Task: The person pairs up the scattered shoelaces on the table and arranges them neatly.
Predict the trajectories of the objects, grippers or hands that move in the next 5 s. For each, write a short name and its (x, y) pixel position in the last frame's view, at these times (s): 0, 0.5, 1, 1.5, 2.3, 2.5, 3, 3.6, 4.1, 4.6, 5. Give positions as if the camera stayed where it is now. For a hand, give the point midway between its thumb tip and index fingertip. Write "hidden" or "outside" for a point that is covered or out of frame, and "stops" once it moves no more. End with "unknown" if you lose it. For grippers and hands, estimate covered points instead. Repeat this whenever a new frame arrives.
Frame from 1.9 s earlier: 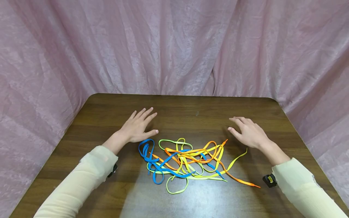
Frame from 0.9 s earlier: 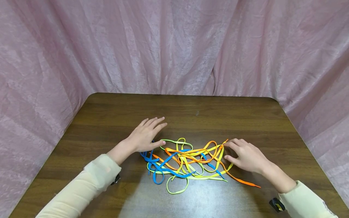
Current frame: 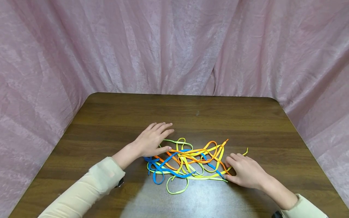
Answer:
orange shoelace: (200, 151) (200, 151) (200, 151) (206, 150) (215, 148) (214, 149) (205, 152) (195, 149) (192, 144) (190, 141) (193, 140)
left hand: (171, 139) (177, 141) (190, 145) (206, 148) (212, 153) (207, 154) (197, 154) (184, 151) (175, 147) (161, 143) (148, 142)
right hand: (225, 172) (228, 166) (232, 153) (235, 145) (234, 142) (234, 142) (237, 141) (243, 141) (248, 140) (257, 139) (262, 140)

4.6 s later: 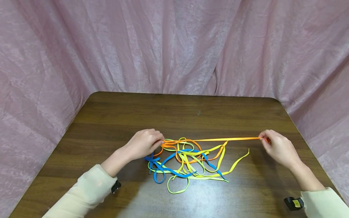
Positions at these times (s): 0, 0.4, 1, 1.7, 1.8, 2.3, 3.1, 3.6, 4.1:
orange shoelace: (191, 140) (194, 139) (194, 138) (193, 136) (194, 135) (191, 133) (190, 127) (189, 123) (189, 117)
left hand: (162, 143) (150, 141) (131, 136) (117, 132) (116, 131) (113, 130) (117, 122) (119, 119) (119, 114)
right hand: (259, 140) (264, 140) (266, 140) (268, 140) (268, 139) (266, 137) (260, 131) (257, 126) (255, 120)

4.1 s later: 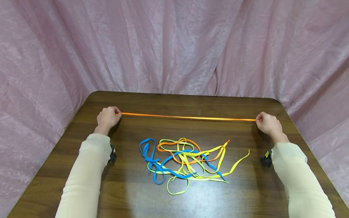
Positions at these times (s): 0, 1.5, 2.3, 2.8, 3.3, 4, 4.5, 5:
left hand: (118, 114) (124, 113) (125, 113) (127, 111) (136, 114) (155, 122) (162, 130) (162, 137)
right hand: (255, 121) (252, 121) (250, 121) (249, 122) (245, 125) (232, 130) (219, 134) (205, 142)

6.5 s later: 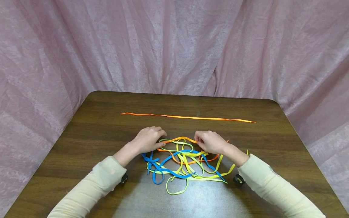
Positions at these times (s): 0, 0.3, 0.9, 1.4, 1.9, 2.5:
orange shoelace: (175, 160) (175, 160) (173, 157) (172, 155) (169, 154) (167, 143)
left hand: (164, 140) (165, 141) (164, 145) (171, 145) (166, 141) (163, 142)
right hand: (195, 142) (196, 139) (200, 132) (202, 130) (209, 129) (221, 130)

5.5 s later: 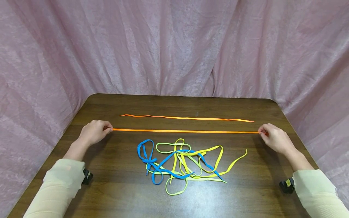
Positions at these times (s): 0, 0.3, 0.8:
right hand: (258, 134) (255, 132) (252, 128)

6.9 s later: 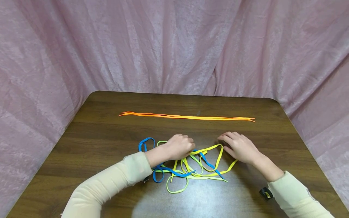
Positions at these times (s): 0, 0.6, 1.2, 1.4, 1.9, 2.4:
yellow shoelace: (219, 157) (213, 154) (207, 153) (205, 152) (204, 151) (200, 143)
left hand: (188, 149) (179, 140) (163, 135) (159, 134) (153, 133) (148, 135)
right hand: (219, 143) (213, 145) (206, 150) (207, 156) (214, 153) (221, 147)

